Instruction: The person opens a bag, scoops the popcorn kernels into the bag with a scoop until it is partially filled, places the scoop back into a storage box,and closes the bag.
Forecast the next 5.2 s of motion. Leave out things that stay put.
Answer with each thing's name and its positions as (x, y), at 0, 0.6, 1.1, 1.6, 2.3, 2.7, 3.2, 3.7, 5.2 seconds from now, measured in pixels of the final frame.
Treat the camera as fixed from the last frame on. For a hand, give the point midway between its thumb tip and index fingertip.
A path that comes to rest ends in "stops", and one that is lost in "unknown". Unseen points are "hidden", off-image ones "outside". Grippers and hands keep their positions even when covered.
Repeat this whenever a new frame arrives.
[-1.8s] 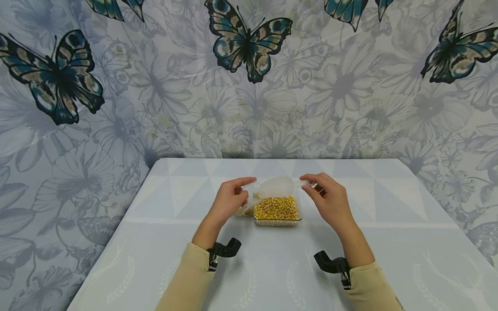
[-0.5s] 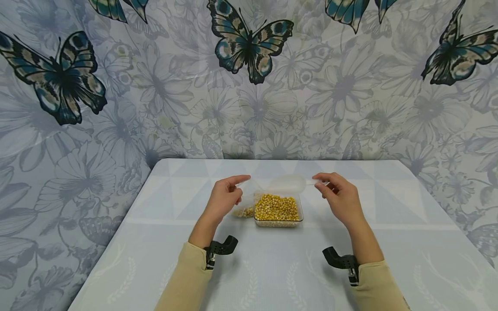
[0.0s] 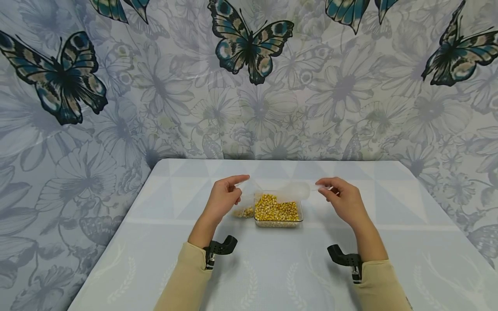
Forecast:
translucent plastic scoop: (296, 192) (297, 197) (295, 198) (292, 200) (288, 202) (287, 203) stops
right hand: (320, 187) (318, 192) (314, 194) (309, 196) (304, 199) stops

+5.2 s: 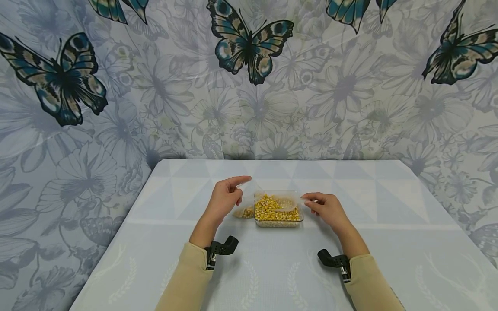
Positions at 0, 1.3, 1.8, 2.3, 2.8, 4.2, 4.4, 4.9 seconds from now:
translucent plastic scoop: (285, 204) (286, 198) (288, 191) (288, 187) (284, 186) (279, 189) stops
right hand: (304, 201) (309, 195) (312, 190) (313, 187) (309, 186) (303, 186) stops

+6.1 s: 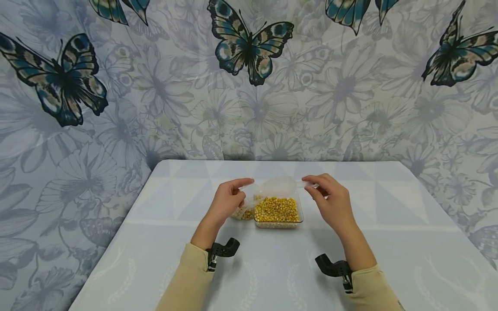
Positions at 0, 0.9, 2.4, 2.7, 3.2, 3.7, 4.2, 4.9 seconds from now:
translucent plastic scoop: (282, 187) (295, 199) (288, 205) (287, 206) (286, 207) (284, 206) stops
right hand: (306, 185) (313, 194) (305, 204) (304, 204) (303, 204) (300, 204) stops

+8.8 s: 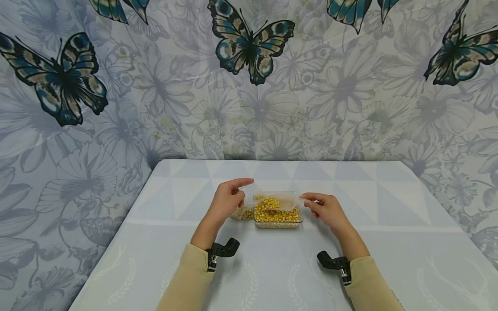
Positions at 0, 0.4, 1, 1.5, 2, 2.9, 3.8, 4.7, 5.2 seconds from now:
translucent plastic scoop: (285, 203) (285, 202) (286, 200) (286, 196) (287, 191) (284, 188) (278, 190) stops
right hand: (304, 200) (305, 199) (306, 198) (308, 195) (310, 191) (309, 187) (302, 189) stops

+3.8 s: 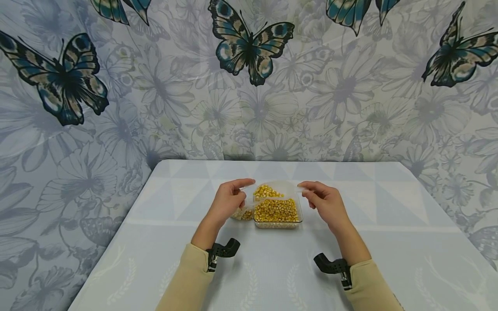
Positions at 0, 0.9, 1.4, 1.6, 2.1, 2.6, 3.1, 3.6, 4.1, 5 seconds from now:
translucent plastic scoop: (278, 190) (276, 191) (277, 191) (276, 191) (277, 190) (278, 190) (282, 187) (289, 185) (292, 188) (296, 193)
right hand: (301, 189) (300, 189) (299, 188) (298, 188) (300, 187) (301, 186) (306, 183) (313, 181) (314, 184) (314, 188)

